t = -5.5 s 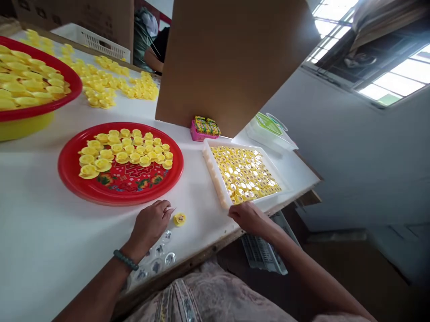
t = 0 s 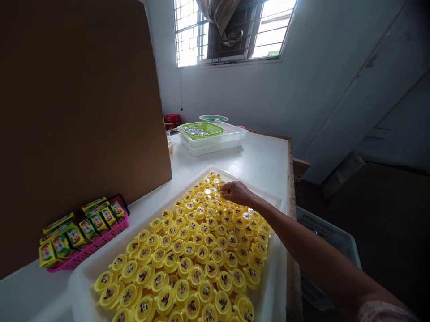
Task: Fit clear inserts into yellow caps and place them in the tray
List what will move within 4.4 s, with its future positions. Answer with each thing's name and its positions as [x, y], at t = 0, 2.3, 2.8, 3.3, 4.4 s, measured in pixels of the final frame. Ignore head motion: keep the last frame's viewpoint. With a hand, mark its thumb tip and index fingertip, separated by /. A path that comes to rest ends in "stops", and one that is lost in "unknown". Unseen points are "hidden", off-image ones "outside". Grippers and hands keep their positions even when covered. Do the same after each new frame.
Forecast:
right hand: [224, 196]/[221, 194] [224, 203]/[222, 206] [222, 204]/[215, 200] unknown

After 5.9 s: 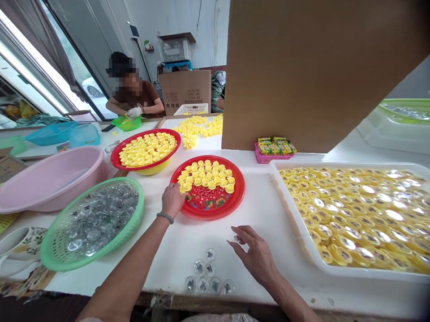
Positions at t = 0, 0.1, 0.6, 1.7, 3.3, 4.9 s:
yellow plastic cap: [182, 189] [181, 189] [184, 195] [231, 237] [357, 242] hidden
clear round insert: [239, 239] [241, 241] [245, 246] [233, 236] [370, 244] hidden
left hand: [186, 193]/[183, 189] [182, 191]/[180, 187] [186, 197]/[186, 190] [227, 237]/[228, 237] unknown
right hand: [233, 241]/[230, 229] [235, 243]/[232, 231] [238, 248]/[235, 238] [232, 241]/[230, 235] [354, 240]/[354, 229] outside/[425, 201]

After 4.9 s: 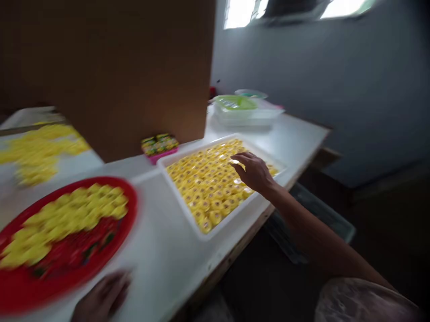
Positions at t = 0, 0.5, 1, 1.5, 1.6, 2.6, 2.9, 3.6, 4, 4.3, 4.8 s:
yellow plastic cap: hidden [28, 259] [28, 259] [28, 259] [28, 259] [28, 259] [28, 259] [91, 238] [90, 241] [82, 235] [82, 236]
clear round insert: hidden outside [83, 312] [91, 294] [93, 295] [113, 269] [121, 261] [132, 255] [133, 255] [131, 257] [130, 259]
left hand: [127, 271]/[126, 269] [49, 314]/[55, 303] outside/[82, 307] [85, 299]/[90, 294] [90, 296]/[96, 291] [109, 270]/[114, 272] [114, 254]/[123, 257] [92, 238]/[88, 236] [93, 243]/[92, 242] [82, 234]/[82, 233] [88, 244]/[76, 250]
right hand: [234, 167]/[230, 160] [110, 314]/[100, 317] [88, 317]/outside [88, 306]/[89, 290] [94, 312]/[88, 291] [117, 275]/[111, 264] [124, 266]/[116, 258] [127, 263]/[123, 254] [126, 265]/[124, 255] [125, 265]/[123, 257] [125, 269]/[121, 259]

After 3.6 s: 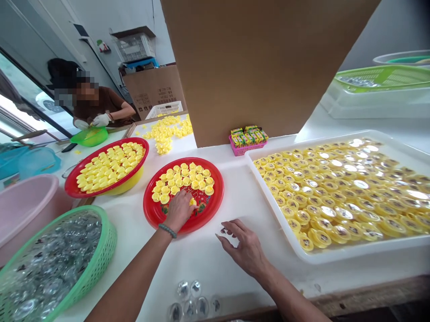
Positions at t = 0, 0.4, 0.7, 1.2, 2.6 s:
yellow plastic cap: hidden hidden hidden [185, 206] [211, 264]
clear round insert: [226, 232] [227, 232] [226, 233] [226, 235] [217, 262]
left hand: [194, 203]/[192, 200] [195, 207]/[194, 205] [192, 197]/[190, 197] [191, 206]/[185, 207] [208, 268]/[213, 260]
right hand: [223, 237]/[221, 227] [223, 238]/[221, 229] [223, 238]/[221, 230] [222, 240]/[220, 231] [221, 273]/[214, 258]

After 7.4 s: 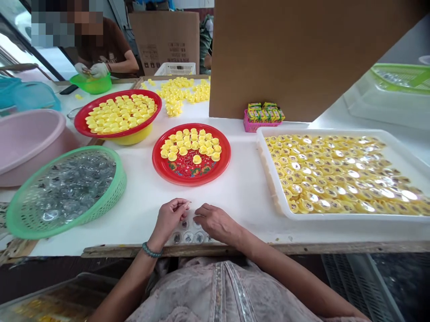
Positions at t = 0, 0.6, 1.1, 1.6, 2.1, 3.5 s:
clear round insert: [185, 224] [205, 205] [212, 199] [212, 201] [215, 200] [233, 192]
left hand: [189, 204]/[189, 203] [197, 202]/[199, 201] [209, 199]/[209, 196] [209, 201]/[209, 200] [209, 202]/[209, 201] [201, 157]/[197, 155]
right hand: [200, 224]/[200, 226] [208, 208]/[204, 206] [214, 200]/[214, 199] [214, 203]/[216, 188] [221, 201]/[219, 186] [229, 199]/[230, 193]

